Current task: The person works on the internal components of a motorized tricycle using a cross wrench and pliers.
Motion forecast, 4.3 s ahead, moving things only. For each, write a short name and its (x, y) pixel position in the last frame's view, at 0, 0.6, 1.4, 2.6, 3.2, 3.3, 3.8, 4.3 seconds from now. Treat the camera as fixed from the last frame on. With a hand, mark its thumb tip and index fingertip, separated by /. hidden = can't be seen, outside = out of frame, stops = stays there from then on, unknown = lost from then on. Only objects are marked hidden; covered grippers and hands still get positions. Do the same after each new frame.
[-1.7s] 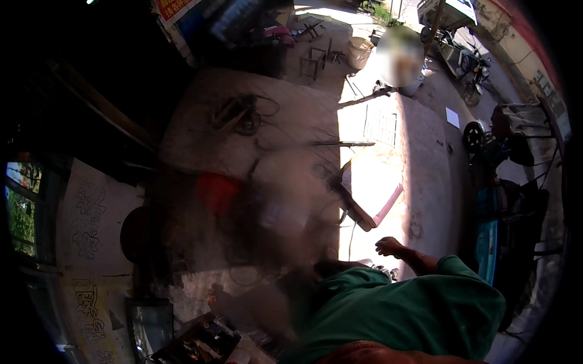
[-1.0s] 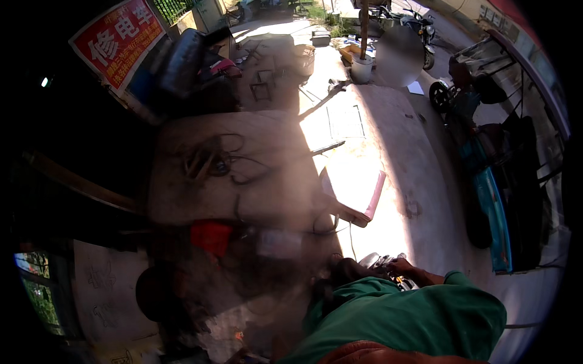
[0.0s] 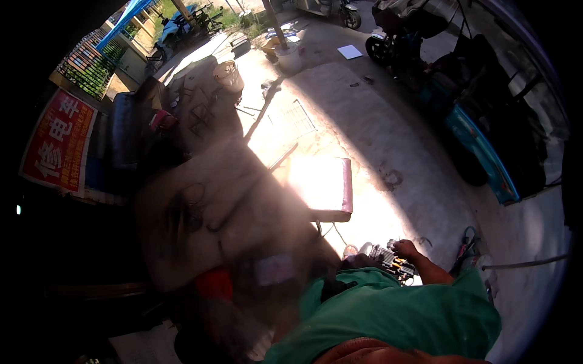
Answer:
left hand: (290, 306)/(293, 308) (263, 255)/(267, 259) (325, 189)/(327, 193) (320, 104)/(322, 110) (333, 73)/(334, 78) (321, 73)/(322, 78) (308, 39)/(309, 43) (310, 50)/(311, 54)
right hand: (393, 247)/(392, 247) (385, 255)/(385, 254) (440, 163)/(437, 166) (408, 106)/(408, 109) (392, 59)/(392, 62) (379, 60)/(379, 63) (379, 62)/(380, 65) (361, 32)/(361, 34)

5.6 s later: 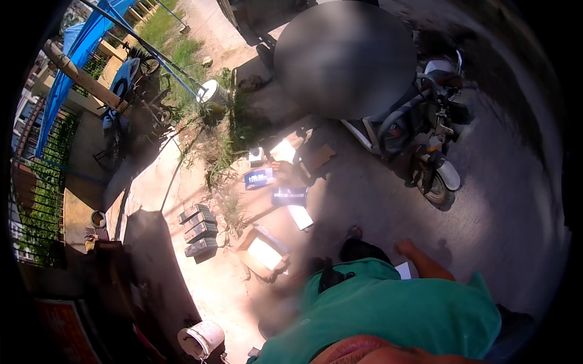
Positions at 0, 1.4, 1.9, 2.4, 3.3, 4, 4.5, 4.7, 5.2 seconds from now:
silver T-handle socket wrench: hidden (365, 39) (365, 39) (365, 39) (369, 43) (353, 23) (334, 27) (328, 28) (305, 35)
left hand: (291, 297)/(294, 298) (246, 168)/(249, 172) (241, 103)/(243, 106) (269, 67)/(269, 70) (362, 43)/(365, 43) (345, 26)/(346, 27) (324, 30)/(325, 31) (316, 31)/(318, 32) (299, 36)/(300, 38)
right hand: (394, 250)/(396, 247) (343, 75)/(349, 80) (356, 73)/(362, 75) (354, 68)/(360, 68) (356, 55)/(360, 56) (354, 70)/(362, 74) stops

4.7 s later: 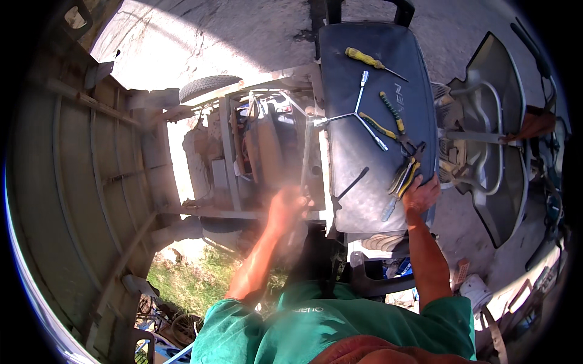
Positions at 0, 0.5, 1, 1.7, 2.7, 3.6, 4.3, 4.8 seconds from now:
silver T-handle socket wrench: (305, 166) (272, 202) (247, 204) (234, 234) (170, 257) (209, 110) (242, 79) (241, 79)
left hand: (304, 199)/(302, 192) (271, 216)/(273, 213) (228, 212)/(241, 210) (226, 243)/(229, 238) (159, 279)/(159, 271) (190, 126)/(194, 120) (234, 86)/(235, 79) (234, 86)/(234, 79)
right hand: (420, 175)/(436, 172) (421, 174)/(437, 173) (422, 173)/(438, 172) (422, 171)/(438, 170) (418, 168)/(435, 167) (438, 179)/(453, 177) (419, 220)/(431, 218) (426, 209)/(435, 212)

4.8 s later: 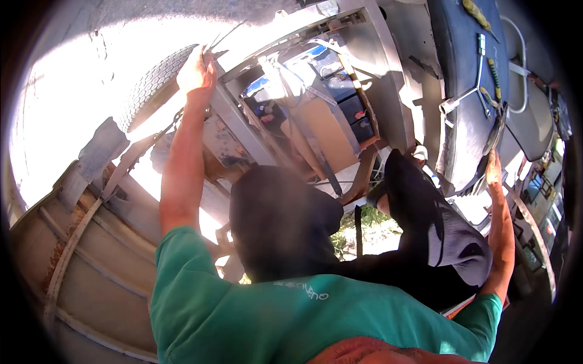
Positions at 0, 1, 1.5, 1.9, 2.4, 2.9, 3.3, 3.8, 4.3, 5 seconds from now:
silver T-handle socket wrench: (220, 41) (233, 163) (252, 147) (247, 155) (252, 135) (242, 144) (235, 163) (238, 168) (237, 173) (233, 173)
left hand: (211, 58)/(205, 46) (216, 187)/(212, 177) (232, 180)/(228, 167) (236, 178)/(231, 166) (266, 143)/(249, 145) (220, 128)/(244, 146) (203, 150)/(240, 159) (209, 172)/(245, 170) (214, 177)/(248, 172) (216, 168)/(245, 169)
right hand: (493, 151)/(493, 147) (276, 108)/(274, 96) (267, 117)/(275, 100) (269, 116)/(275, 100) (272, 113)/(274, 99) (273, 108)/(272, 98) (274, 101)/(266, 92) (276, 88)/(279, 71) (287, 95)/(291, 86) (257, 101)/(255, 99)

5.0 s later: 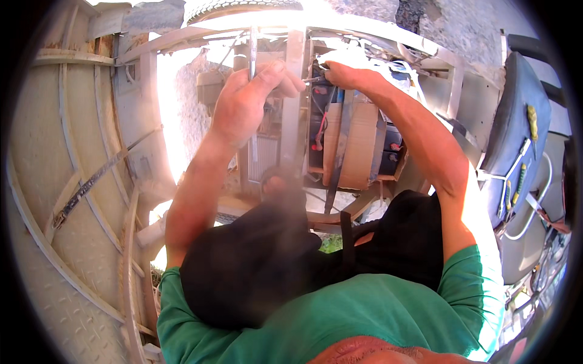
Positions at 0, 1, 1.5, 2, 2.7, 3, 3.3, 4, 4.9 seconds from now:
silver T-handle socket wrench: (282, 84) (318, 90) (325, 99) (335, 85) (341, 75) (330, 79) (336, 71) (308, 71) (321, 71)
left hand: (276, 63)/(294, 92) (317, 94)/(321, 121) (318, 104)/(340, 97) (337, 96)/(333, 90) (349, 90)/(342, 87) (340, 103)/(328, 98) (356, 93)/(340, 61) (301, 55)/(293, 41) (321, 74)/(326, 59)

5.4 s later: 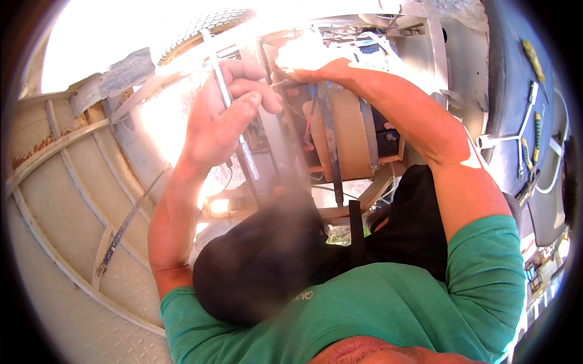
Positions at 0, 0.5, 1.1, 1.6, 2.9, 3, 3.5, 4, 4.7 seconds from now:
silver T-handle socket wrench: (254, 92) (254, 89) (254, 95) (242, 105) (258, 117) (261, 113) (260, 99) (259, 104) (255, 97)
left hand: (253, 97)/(258, 74) (244, 87)/(265, 81) (219, 83)/(233, 68) (213, 89)/(232, 78) (195, 126)/(218, 115) (201, 118)/(229, 106) (243, 86)/(270, 94) (215, 74)/(240, 77) (239, 66)/(245, 88)
right hand: (289, 62)/(293, 64) (290, 63)/(293, 63) (288, 62)/(288, 63) (306, 99)/(293, 76) (298, 94)/(285, 77) stops

